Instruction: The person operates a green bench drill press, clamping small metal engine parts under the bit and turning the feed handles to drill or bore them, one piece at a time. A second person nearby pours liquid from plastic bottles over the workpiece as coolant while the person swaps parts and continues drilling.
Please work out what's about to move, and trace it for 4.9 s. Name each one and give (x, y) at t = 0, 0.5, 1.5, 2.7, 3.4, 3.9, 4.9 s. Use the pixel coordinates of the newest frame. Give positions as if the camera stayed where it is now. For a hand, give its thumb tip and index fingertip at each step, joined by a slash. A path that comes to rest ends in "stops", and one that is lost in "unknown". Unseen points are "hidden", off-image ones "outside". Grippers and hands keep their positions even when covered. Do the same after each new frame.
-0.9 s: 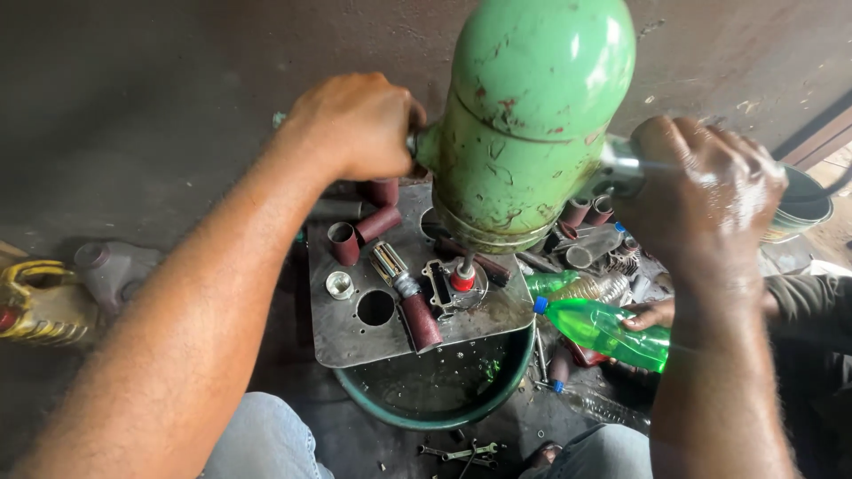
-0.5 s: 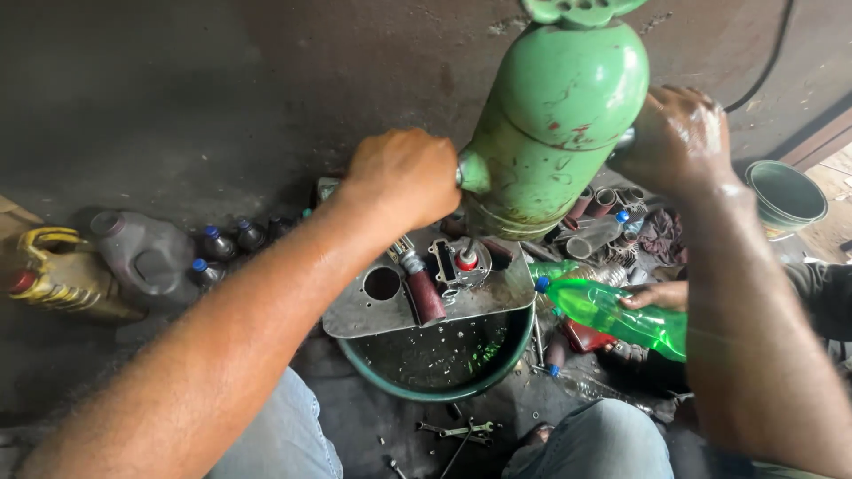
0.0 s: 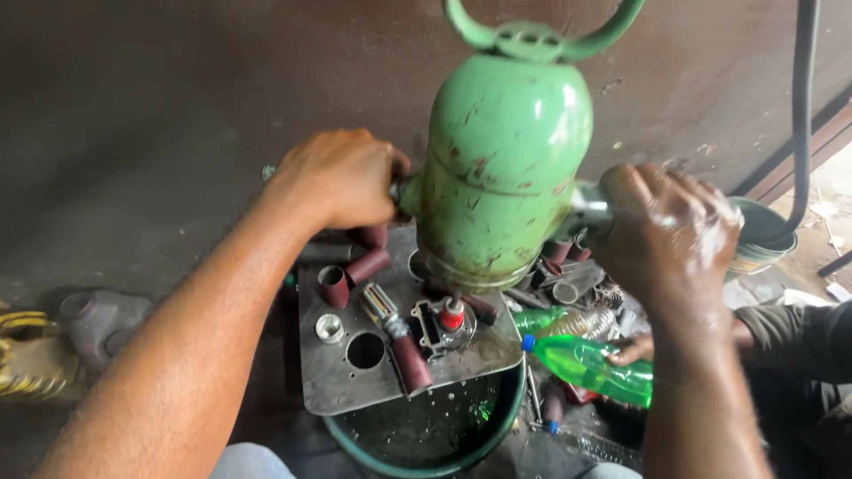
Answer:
green two-handled drill: (501, 173) (514, 195) (515, 188) (540, 168) (533, 149) (525, 148) (516, 134)
honing tool with red collar: (451, 317) (459, 306) (459, 305) (458, 301) (461, 291) (472, 296) (472, 296)
left hand: (382, 206)/(407, 178) (412, 234)/(409, 228) (415, 234)/(410, 227) (415, 216)/(415, 204) (409, 199)/(403, 191) (404, 199)/(399, 192) (445, 86)/(450, 60)
right hand: (603, 191)/(612, 191) (591, 199)/(594, 173) (589, 198)/(589, 165) (591, 183)/(608, 153) (573, 192)/(611, 135) (576, 196)/(617, 136) (525, 313)/(607, 213)

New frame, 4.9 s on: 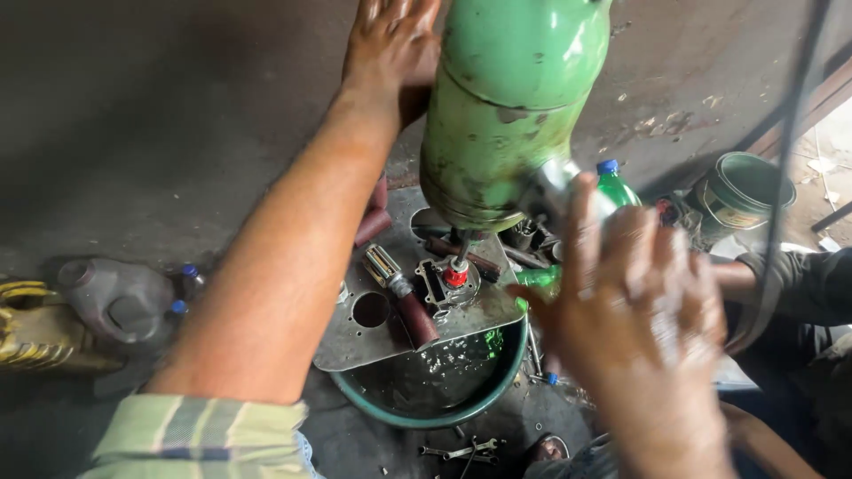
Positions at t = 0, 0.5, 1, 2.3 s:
green two-handled drill: (506, 106) (564, 95) hidden (379, 108)
honing tool with red collar: (457, 274) (457, 274) hidden (520, 318)
left hand: (430, 54)/(435, 26) (440, 150)/(449, 103) unknown
right hand: (515, 288)/(598, 180) (551, 276)/(547, 263) (464, 271)/(467, 259) (540, 283)/(519, 287)

